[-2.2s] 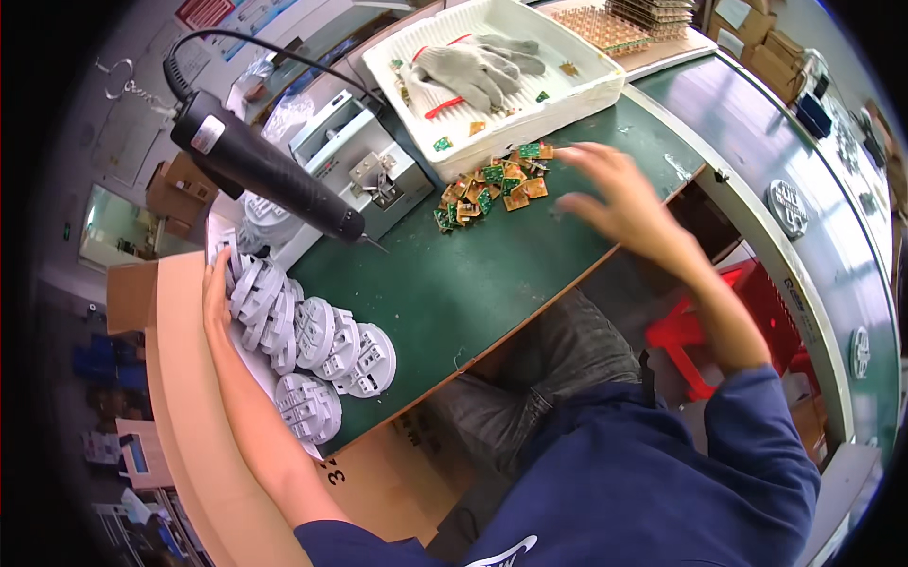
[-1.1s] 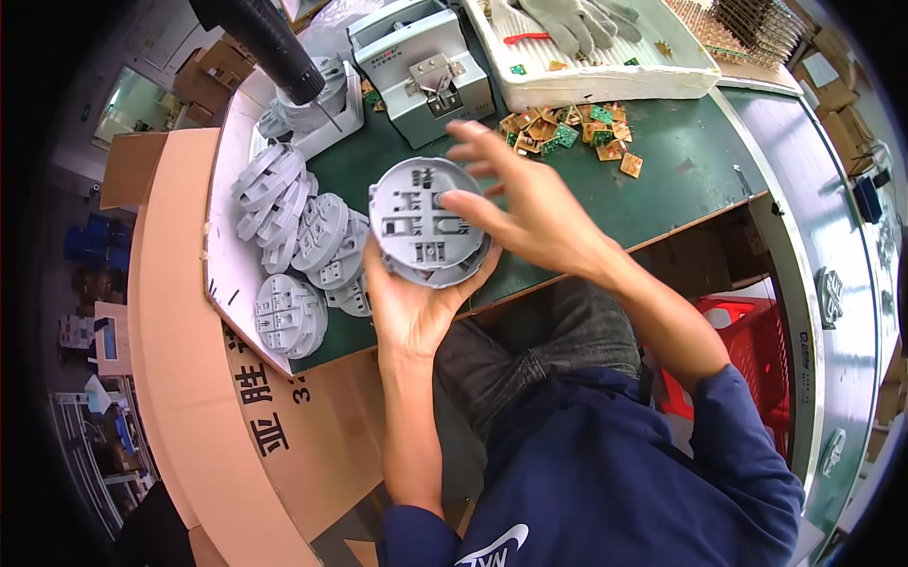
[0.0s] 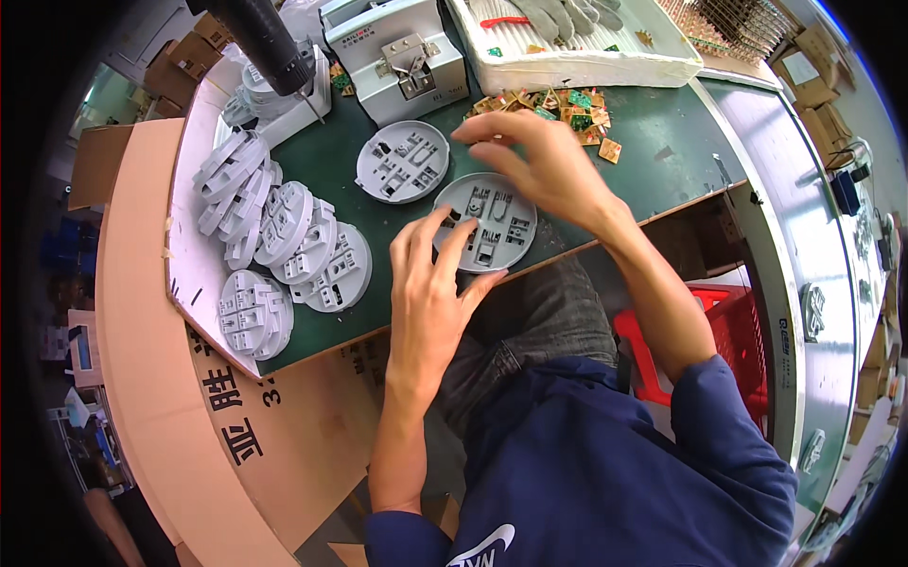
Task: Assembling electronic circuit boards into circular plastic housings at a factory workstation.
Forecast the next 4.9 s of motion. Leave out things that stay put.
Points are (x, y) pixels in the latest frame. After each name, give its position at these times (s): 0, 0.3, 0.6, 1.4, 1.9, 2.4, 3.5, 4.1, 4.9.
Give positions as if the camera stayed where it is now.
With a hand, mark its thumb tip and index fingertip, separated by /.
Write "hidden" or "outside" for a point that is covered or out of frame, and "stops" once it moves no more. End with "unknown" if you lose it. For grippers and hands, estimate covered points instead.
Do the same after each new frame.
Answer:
round grey plastic housing: (485, 223) (478, 216) (472, 216) (435, 216) (437, 205) (437, 205) (457, 208) (466, 207) (473, 206)
small green and brown circuit board: hidden hidden hidden hidden (523, 127) (505, 148) (468, 160) (457, 175) (457, 172)
left hand: (498, 276)/(473, 222) (505, 264)/(458, 214) (464, 222)/(415, 176) (480, 262)/(430, 203) (510, 181)/(487, 145) (487, 181)/(476, 147) (506, 245)/(443, 200) (515, 234)/(441, 181) (506, 237)/(436, 177)
right hand: (478, 159)/(463, 134) (507, 186)/(495, 151) (491, 174)/(477, 149) (525, 126)/(514, 102) (532, 133)/(519, 100) (503, 174)/(479, 137) (475, 175)/(464, 145) (477, 185)/(459, 156) (483, 178)/(455, 159)

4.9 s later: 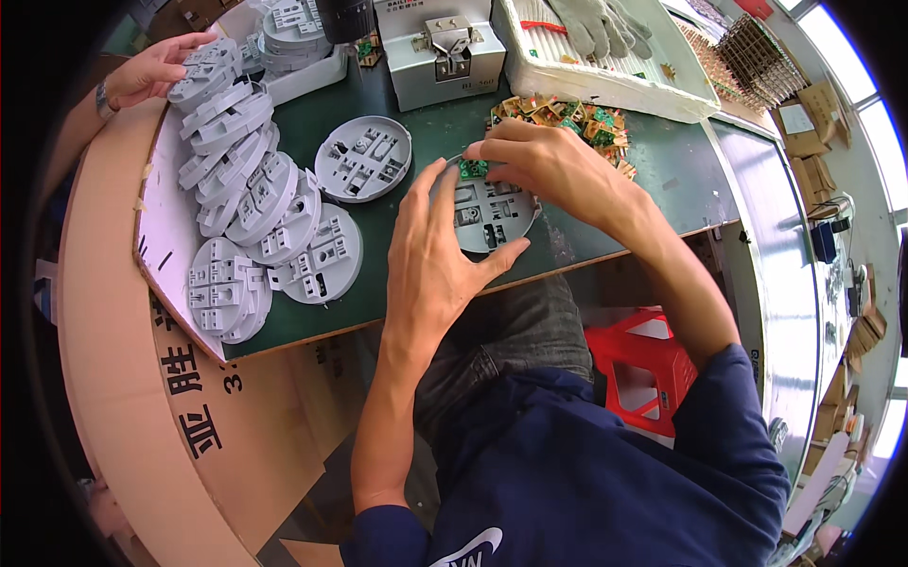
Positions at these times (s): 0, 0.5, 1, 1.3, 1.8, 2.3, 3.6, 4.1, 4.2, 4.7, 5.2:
round grey plastic housing: (488, 204) (483, 211) (469, 212) (469, 212) (469, 212) (469, 212) (469, 212) (469, 212) (469, 212) (480, 213) (484, 210)
small green and brown circuit board: (472, 167) (472, 174) (472, 182) (472, 188) (507, 200) (503, 205) (472, 180) (467, 185) (466, 182) (476, 171) (474, 173)
left hand: (512, 242)/(451, 168) (506, 256)/(433, 148) (484, 204)/(462, 166) (483, 209)/(463, 174) (485, 219)/(478, 194) (482, 224)/(472, 200) (461, 201)/(445, 191) (460, 205)/(442, 198) (465, 208)/(440, 192) (525, 242)/(448, 169) (525, 244)/(455, 176)
right hand: (497, 178)/(473, 153) (499, 175)/(463, 168) (518, 201)/(462, 171) (493, 208)/(468, 161) (510, 218)/(489, 182) (509, 221)/(488, 189) (490, 199)/(478, 164) (483, 205)/(472, 168) (487, 199)/(477, 163) (492, 181)/(480, 153) (502, 185)/(495, 161)

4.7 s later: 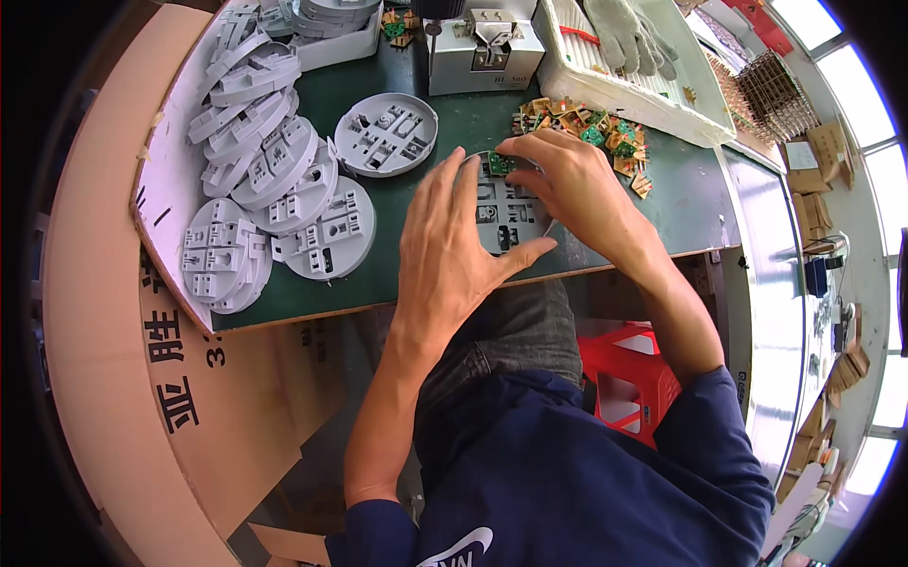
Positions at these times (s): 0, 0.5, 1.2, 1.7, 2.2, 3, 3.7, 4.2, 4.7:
small green and brown circuit board: (499, 164) (498, 166) (503, 161) (487, 177) (481, 181) (484, 184) (504, 162) (498, 165) (498, 167)
left hand: (540, 240)/(473, 157) (539, 243)/(478, 166) (536, 231)/(473, 160) (491, 201)/(477, 185) (483, 202)/(472, 191) (484, 202)/(470, 190) (538, 245)/(473, 157) (534, 241)/(476, 166) (533, 243)/(478, 169)
right hand: (514, 176)/(506, 146) (523, 182)/(519, 157) (523, 176)/(532, 164) (507, 196)/(507, 169) (499, 203)/(481, 167) (502, 206)/(485, 172) (523, 175)/(508, 145) (516, 177)/(503, 148) (528, 188)/(513, 166)

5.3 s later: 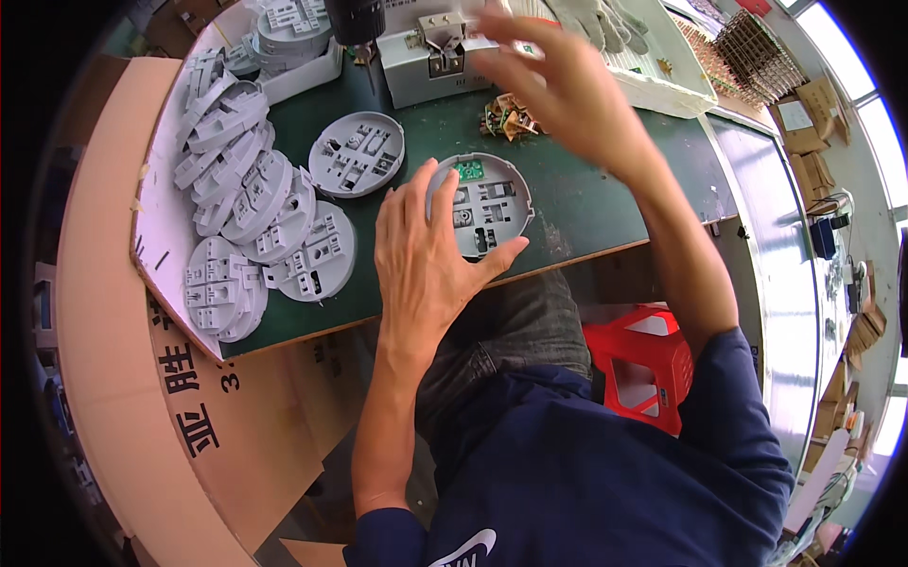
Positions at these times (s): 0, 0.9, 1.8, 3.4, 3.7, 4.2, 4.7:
round grey plastic housing: (480, 206) (476, 201) (476, 200) (471, 200) (498, 185) (779, 236) (774, 254)
round grey plastic housing: (356, 155) (356, 155) (356, 155) (366, 153) (377, 168) (476, 192) (461, 194)
black electric screwdriver: (356, 18) outside (491, 43) outside stops
left hand: (519, 240)/(447, 172) (512, 235)/(445, 172) (513, 233)/(447, 170) (375, 195)/(364, 185) (420, 200)/(416, 171) (506, 232)/(472, 161) (493, 247)/(460, 175)
right hand: (481, 72)/(470, 23) outside (435, 20)/outside (467, 227)/(443, 138) (524, 245)/(491, 208) (775, 247)/(780, 234) (797, 263)/(809, 268)

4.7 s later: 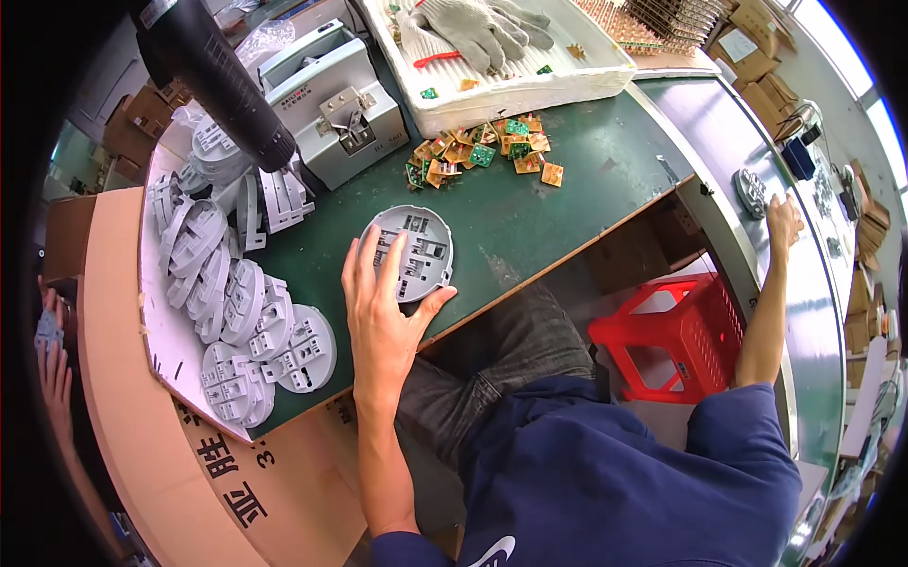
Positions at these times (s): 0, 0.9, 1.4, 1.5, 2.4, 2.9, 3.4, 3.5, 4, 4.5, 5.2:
round grey plastic housing: (751, 193) (792, 383) stops
round grey plastic housing: (407, 252) (381, 256) (381, 256) (381, 256) (381, 256) (395, 251) stops
small green and brown circuit board: (552, 174) (467, 240) (423, 265) (426, 264) (440, 259) (393, 208) (384, 221) (385, 225) stops
black electric screwdriver: (217, 82) (217, 82) (217, 82) (217, 82) (217, 82) (217, 82) (217, 82) (217, 82) (217, 82) (310, 75) (344, 117)
left hand: (450, 291)/(401, 236) (454, 264)/(459, 235) (410, 275)/(432, 273) (412, 276)/(432, 274) (434, 281)/(418, 272) (447, 278)/(366, 231) (452, 264)/(366, 238) stops
right hand: (776, 193)/(789, 193) (475, 260)/(463, 218) (444, 267)/(430, 253) (446, 269)/(439, 259) (446, 273)/(422, 250) (404, 215)/(397, 192) (400, 224)/(385, 199) (407, 226)/(390, 200) (217, 96)/(245, 27) outside (272, 105)/(271, 72)

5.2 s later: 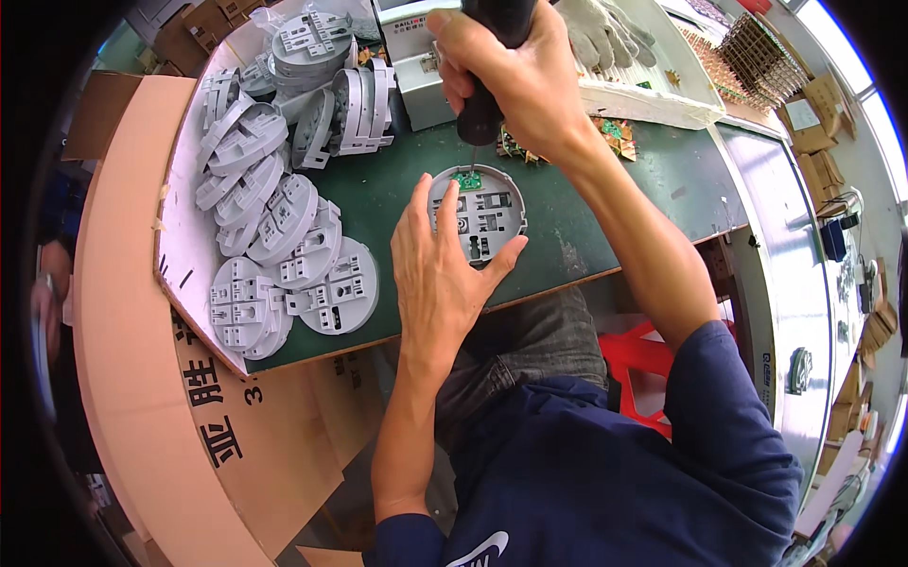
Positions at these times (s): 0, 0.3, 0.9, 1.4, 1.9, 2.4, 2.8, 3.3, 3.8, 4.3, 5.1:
round grey plastic housing: (475, 214) (478, 213) (477, 214) (476, 214) (474, 220) (474, 212) (716, 144) (779, 255) (799, 279) stops
round grey plastic housing: (314, 129) (314, 129) (314, 129) (314, 129) (313, 116) (291, 112) (406, 195) (470, 213) stops
small green and brown circuit board: hidden hidden hidden hidden hidden (610, 171) (610, 171) (610, 171) (614, 167) (586, 216) (533, 182)
black electric screwdriver: (491, 57) (485, 65) (478, 72) (466, 64) (430, 14) (352, 11) stops
left hand: (520, 241)/(447, 185) (521, 240)/(449, 186) (522, 241)/(451, 187) (520, 239)/(448, 187) (305, 115)/(305, 99) (304, 109)/(290, 124) (429, 246)/(412, 242) (510, 264)/(443, 176) (515, 250)/(437, 178) (545, 230)/(542, 206) (496, 274)/(461, 168)
right hand: (429, 11)/outside (427, 22)/(437, 17) (420, 46)/(440, 46) (393, 48)/(420, 47) outside (484, 268)/(461, 218) (753, 154)/(742, 139) (787, 217)/(791, 205) (618, 178)/(619, 145) (565, 236)/(550, 182) (540, 194)/(530, 157)

